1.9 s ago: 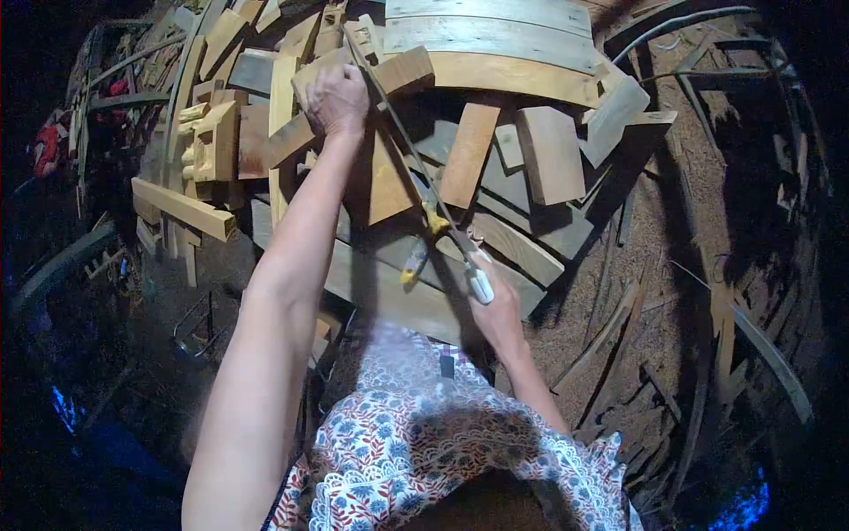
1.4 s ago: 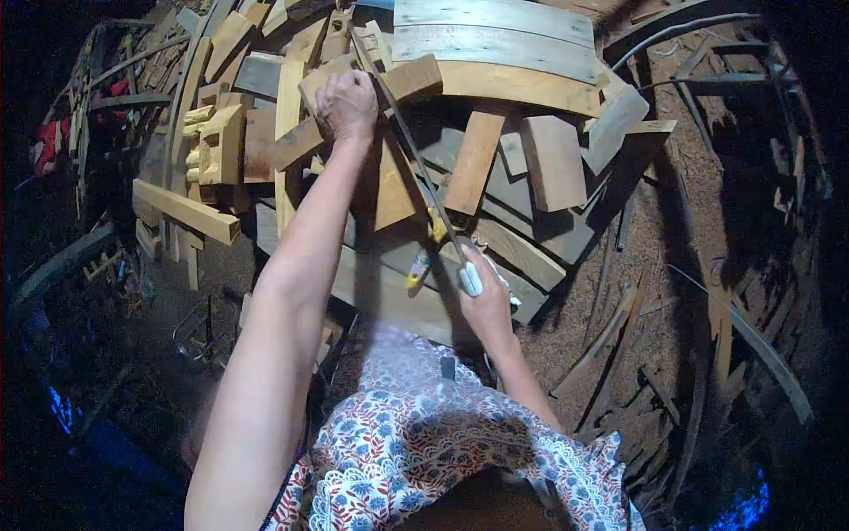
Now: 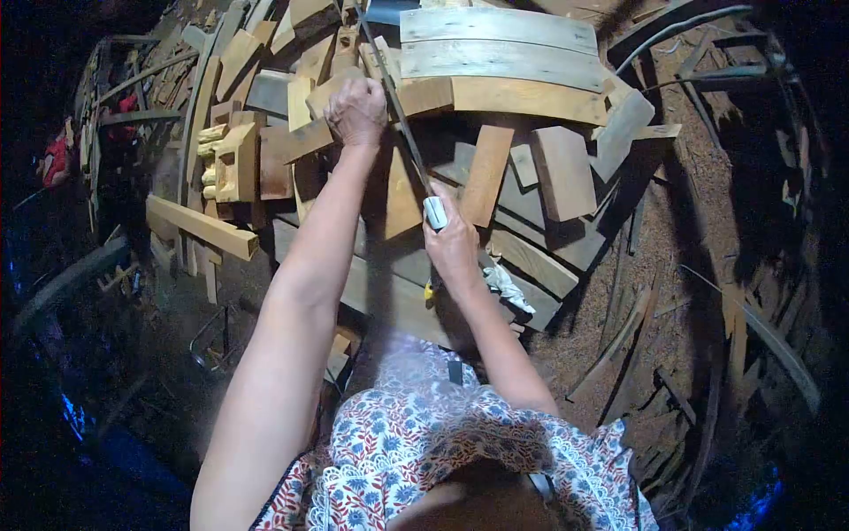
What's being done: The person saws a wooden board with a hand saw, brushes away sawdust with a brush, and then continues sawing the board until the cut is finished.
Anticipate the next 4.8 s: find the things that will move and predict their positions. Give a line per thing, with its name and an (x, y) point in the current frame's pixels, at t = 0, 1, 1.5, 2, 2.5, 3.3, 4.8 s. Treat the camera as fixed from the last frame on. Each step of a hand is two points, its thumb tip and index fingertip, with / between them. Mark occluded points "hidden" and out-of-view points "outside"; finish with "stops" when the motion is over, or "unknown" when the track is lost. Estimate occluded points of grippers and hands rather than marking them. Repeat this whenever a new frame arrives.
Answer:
hand saw with white handle: (401, 119) (404, 113) (401, 132) (414, 130) (453, 161) (439, 186) (451, 211)
right hand: (427, 215)/(435, 187) (424, 207)/(434, 186) (422, 213)/(430, 182) (439, 227)/(450, 200) (481, 297)/(492, 269) (477, 329)/(488, 299) (496, 347)/(506, 316)

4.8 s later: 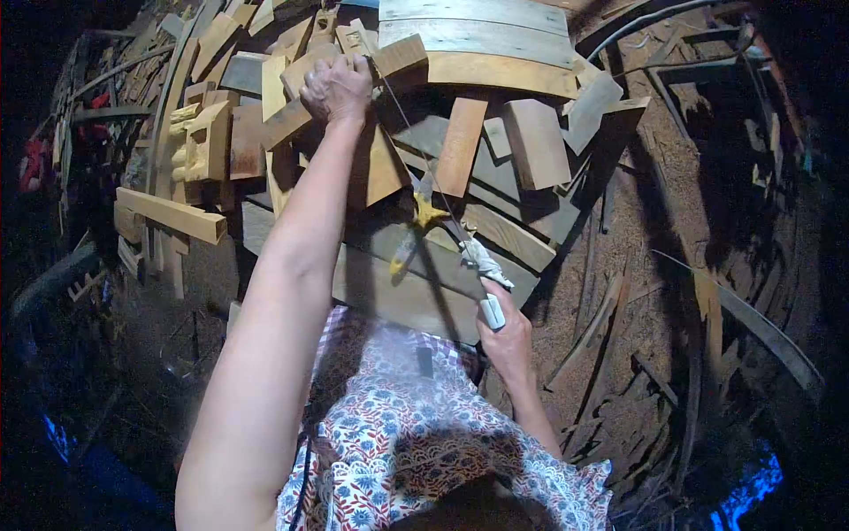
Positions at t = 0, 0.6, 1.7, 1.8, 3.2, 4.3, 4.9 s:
hand saw with white handle: (427, 175) (432, 186) (414, 141) (417, 139) (406, 106) (425, 133) (415, 130)
long brown wooden beam: (344, 90) (347, 88) (348, 87) (347, 88) (349, 84) (350, 91) (318, 133)
left hand: (355, 57)/(343, 67) (350, 58)/(340, 67) (354, 59)/(346, 66) (353, 58)/(345, 66) (353, 54)/(344, 63) (359, 97)/(339, 77) (337, 172)/(382, 171)
right hand: (479, 315)/(488, 280) (490, 322)/(495, 287) (466, 260)/(468, 227) (471, 260)/(473, 224) (446, 207)/(450, 171) (472, 242)/(477, 212) (464, 264)/(469, 234)

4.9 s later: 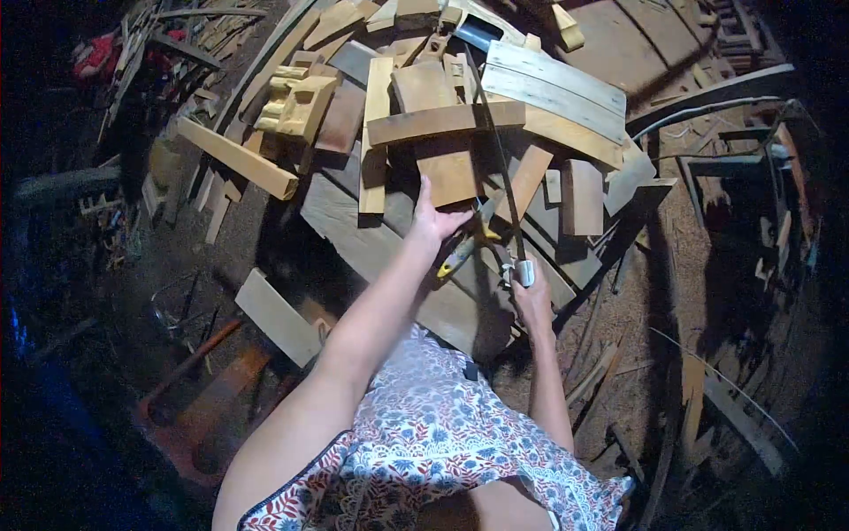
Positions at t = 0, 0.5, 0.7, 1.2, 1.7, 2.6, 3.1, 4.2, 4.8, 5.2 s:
hand saw with white handle: (500, 159) (486, 167) (472, 181) (470, 189) (468, 199) (453, 167) (468, 182) (481, 205) (553, 194) (465, 158)
long brown wooden beam: (444, 121) (444, 121) (444, 121) (425, 149) (423, 165) (394, 115) (398, 126) stops
wide tan wooden board: (436, 133) (419, 144) (413, 160) (415, 166) stops
left hand: (422, 173)/(452, 188) (392, 181)/(404, 199) (391, 205)/(402, 216) (421, 160)/(402, 136) (415, 188)/(401, 148) (377, 127)/(387, 106) (393, 141)/(394, 120) (421, 112)/(409, 117) stops
right hand: (511, 278)/(520, 255) (499, 290)/(505, 275) (484, 310)/(498, 283) (475, 318)/(490, 287) (476, 326)/(489, 302) (460, 302)/(474, 271) (460, 317)/(478, 290) (482, 320)/(497, 292) (487, 307)/(500, 284) (463, 271)/(477, 242)

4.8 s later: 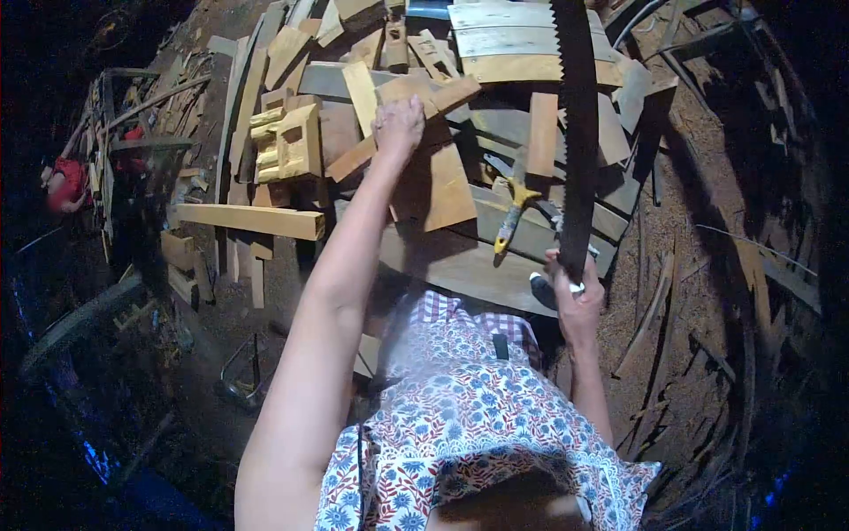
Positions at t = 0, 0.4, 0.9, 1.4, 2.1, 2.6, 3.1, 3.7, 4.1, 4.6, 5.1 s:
hand saw with white handle: (578, 139) (481, 135) (465, 150) (475, 157) (473, 142) (489, 139) (469, 141) (468, 130) (463, 123) (467, 120) (469, 115)
right hand: (557, 271)/(562, 245) (522, 245)/(525, 213) (519, 251)/(518, 219) (529, 257)/(527, 222) (539, 239)/(537, 207) (540, 237)/(543, 195) (523, 247)/(521, 205) (515, 210)/(510, 174) (507, 196)/(502, 160) (511, 181)/(503, 150) (518, 176)/(506, 146)

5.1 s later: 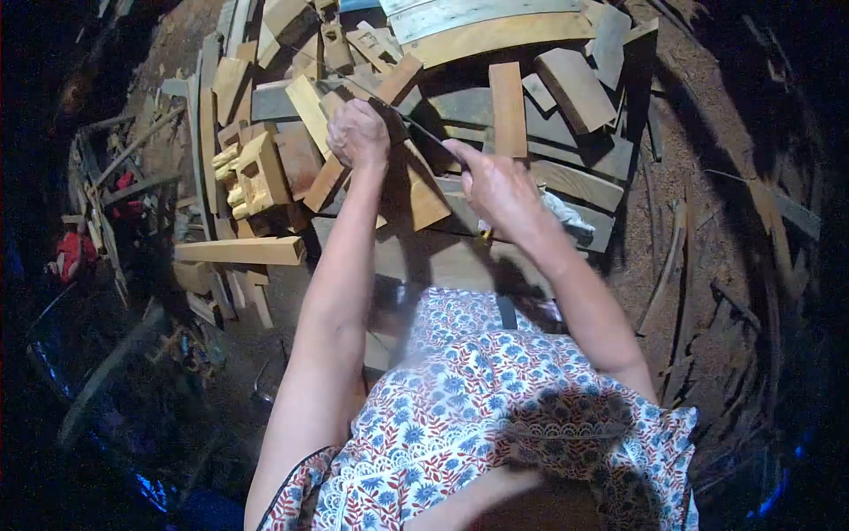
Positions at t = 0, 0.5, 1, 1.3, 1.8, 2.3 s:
hand saw with white handle: (405, 118) (411, 124) (441, 112) (436, 150) (431, 147) (417, 128)
left hand: (360, 100)/(360, 112) (378, 163)/(358, 128) (363, 147)/(342, 125) (373, 104)/(359, 101) stops
right hand: (473, 174)/(455, 142) (490, 209)/(481, 176) (504, 213)/(499, 172) (500, 236)/(493, 199) (511, 243)/(499, 204) (494, 220)/(483, 181)

